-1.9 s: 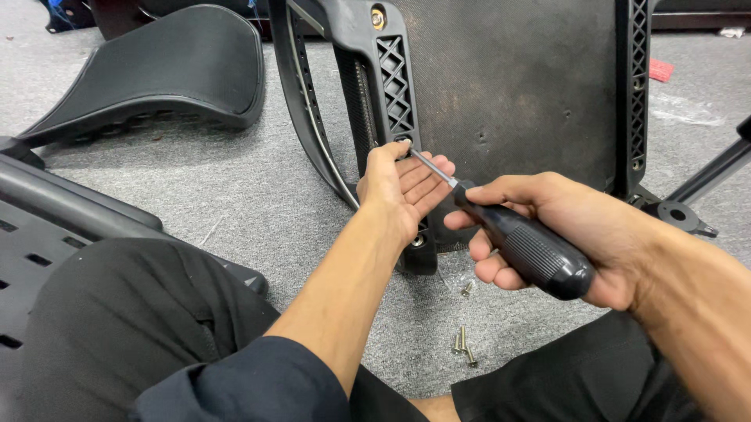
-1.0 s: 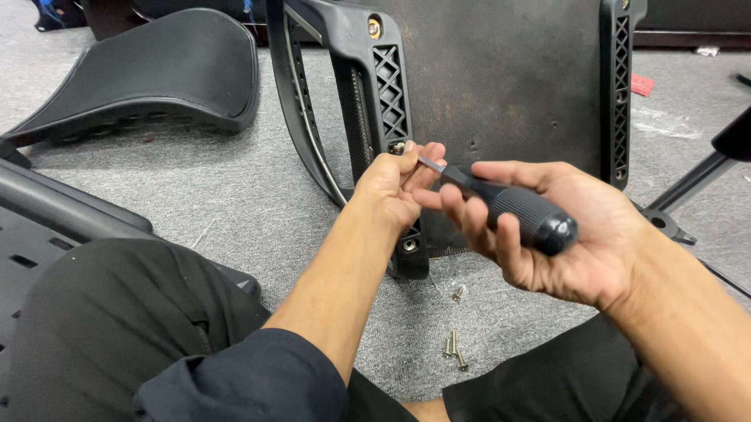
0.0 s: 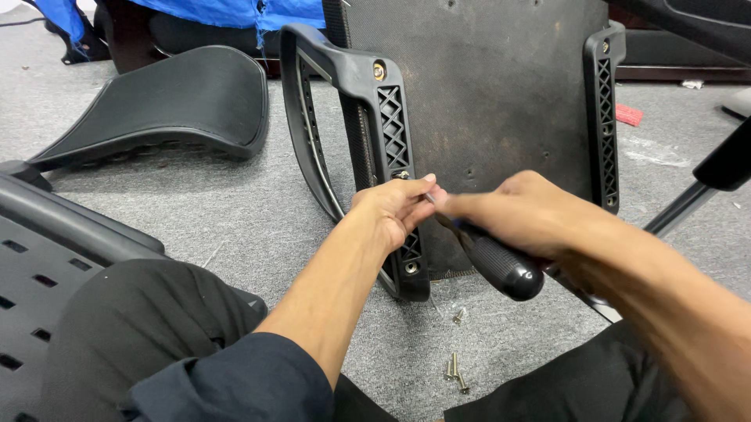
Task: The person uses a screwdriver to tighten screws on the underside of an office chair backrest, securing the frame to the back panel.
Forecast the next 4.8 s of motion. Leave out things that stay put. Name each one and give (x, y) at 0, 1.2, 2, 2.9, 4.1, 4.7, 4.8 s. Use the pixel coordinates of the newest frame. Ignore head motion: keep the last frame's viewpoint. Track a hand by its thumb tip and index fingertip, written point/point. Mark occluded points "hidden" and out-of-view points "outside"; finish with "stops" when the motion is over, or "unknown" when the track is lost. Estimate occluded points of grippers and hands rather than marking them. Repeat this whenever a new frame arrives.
black-handled screwdriver: (487, 252) (503, 259) (497, 247) (504, 231) (542, 232) (530, 223) (536, 218)
metal screw: (402, 176) (402, 176) (407, 174) hidden (450, 333) stops
left hand: (432, 178)/(429, 183) (438, 180)/(436, 187) (432, 182)/(437, 182) (411, 153)/(423, 182) (406, 157)/(331, 146) (425, 208)/(396, 188) (426, 212)/(396, 193)
right hand: (443, 203)/(479, 242) (454, 207)/(482, 251) (448, 202)/(460, 240) (460, 198)/(452, 228) (497, 184)/(481, 218) (503, 165)/(472, 191) (505, 163)/(472, 192)

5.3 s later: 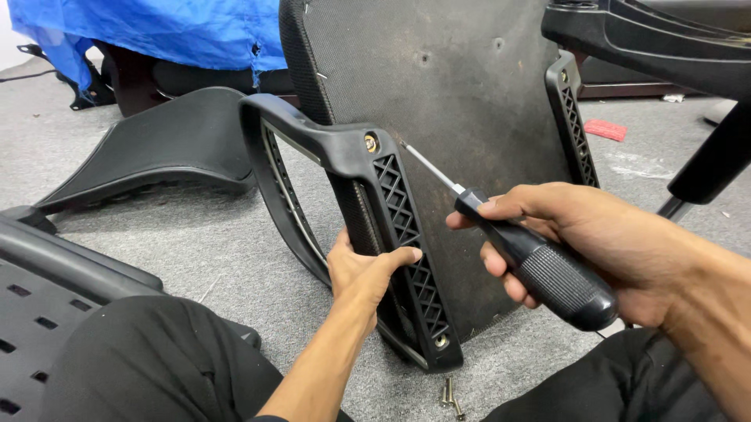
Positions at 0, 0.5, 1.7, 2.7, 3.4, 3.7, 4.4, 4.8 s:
black-handled screwdriver: (526, 252) (533, 248) (510, 149) (512, 93) (534, 92) (538, 87) (536, 104) (540, 105)
left hand: (416, 254)/(379, 229) (395, 229)/(362, 217) (419, 128)/(428, 131) (398, 112)/(413, 109) (399, 140)/(413, 152) (422, 193)/(338, 175) (419, 206)/(344, 188) (416, 211)/(344, 190)
right hand: (489, 201)/(463, 226) (485, 217)/(475, 238) (529, 152)/(537, 134) (487, 116)/(498, 92) (509, 129)/(510, 91) (498, 101)/(513, 85) (484, 107)/(495, 97) (491, 143)/(491, 104)

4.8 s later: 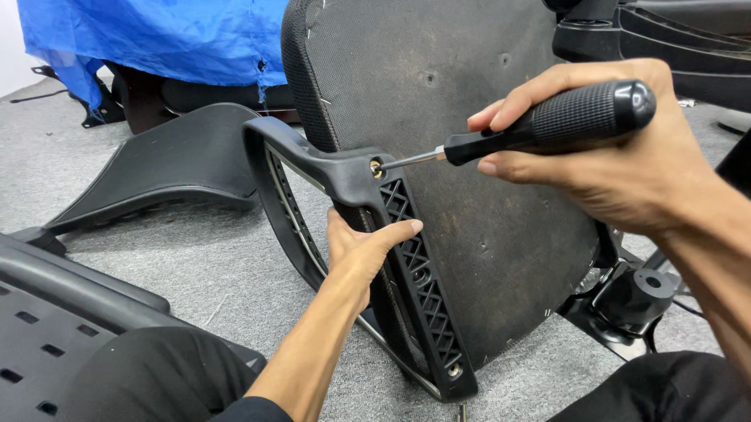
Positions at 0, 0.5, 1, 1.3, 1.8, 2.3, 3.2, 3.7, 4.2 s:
black-handled screwdriver: (534, 129) (533, 110) (539, 127) (530, 134) (531, 121) (532, 118) (531, 116) (530, 122) (530, 112)
left hand: (416, 227)/(345, 206) (420, 226)/(360, 204) (418, 227)/(329, 209) (420, 222)/(361, 201) (419, 223)/(360, 205) (420, 224)/(354, 204) (415, 222)/(360, 204) stops
right hand: (486, 166)/(486, 128) (470, 125)/(504, 98) (485, 156)/(491, 129) (456, 160)/(483, 128) (469, 127)/(501, 97) (469, 149)/(491, 120) (471, 145)/(493, 118) (451, 142)/(478, 125) (478, 113)/(517, 95)

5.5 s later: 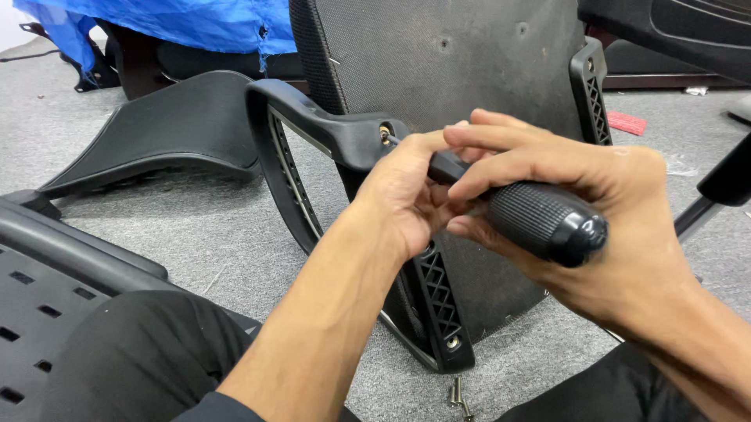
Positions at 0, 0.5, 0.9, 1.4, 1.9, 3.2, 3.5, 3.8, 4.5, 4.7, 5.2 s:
black-handled screwdriver: (505, 202) (482, 228) (477, 241) (491, 197) (497, 165) (496, 156) (491, 137) (507, 140) (485, 163) (500, 155) (517, 151)
left hand: (457, 120)/(470, 140) (397, 112)/(432, 138) (397, 118)/(428, 146) (401, 137)/(418, 156) (395, 186)/(325, 175) (404, 209)/(345, 175) stops
right hand: (462, 232)/(460, 185) (492, 165)/(435, 262) (439, 169)/(412, 206) (431, 174)/(448, 210) (431, 155)/(458, 193) (408, 151)/(425, 180) (425, 128)/(417, 161) (430, 154)/(430, 153) (429, 148)/(428, 175) (436, 156)/(434, 176) (449, 139)/(485, 159)

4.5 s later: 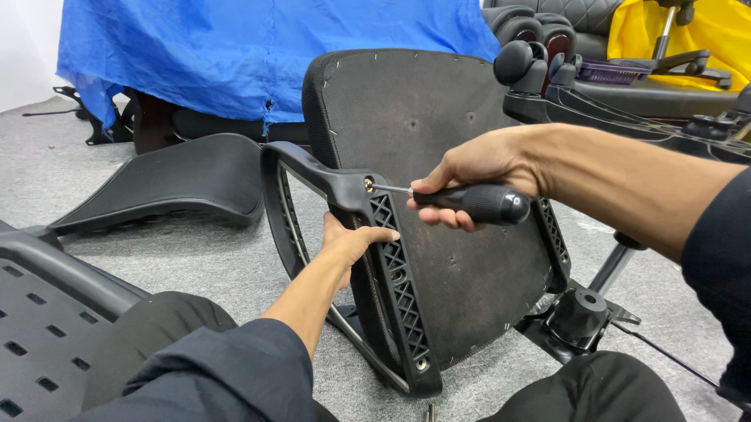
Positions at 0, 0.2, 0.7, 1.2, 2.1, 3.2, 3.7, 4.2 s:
black-handled screwdriver: (460, 199) (471, 194) (483, 191) (468, 206) (431, 186) (404, 179) (473, 208) (501, 147)
right hand: (418, 187)/(418, 207) (423, 193)/(422, 209) (434, 181)/(460, 197) (434, 181)/(431, 212) (418, 204)/(430, 181) (436, 175)/(442, 179) (436, 193)/(449, 216) (425, 174)/(431, 174)

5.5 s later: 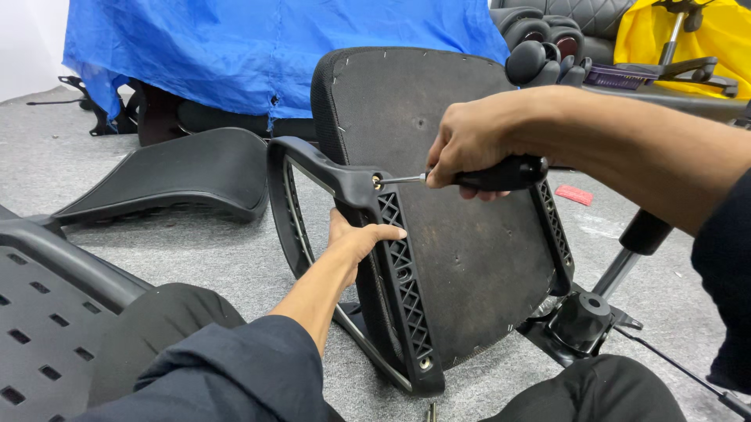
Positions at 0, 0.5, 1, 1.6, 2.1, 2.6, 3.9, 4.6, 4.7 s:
black-handled screwdriver: (479, 177) (423, 188) (477, 192) (423, 181) (476, 195) (425, 184) (449, 173) (479, 179) (479, 187)
right hand: (432, 180)/(433, 179) (439, 196)/(471, 201) (432, 188)/(438, 214) (443, 185)/(451, 177) (439, 189)/(451, 214) (452, 180)/(456, 186) (471, 184)/(458, 167) (466, 167)/(462, 171) (459, 181)/(465, 192)

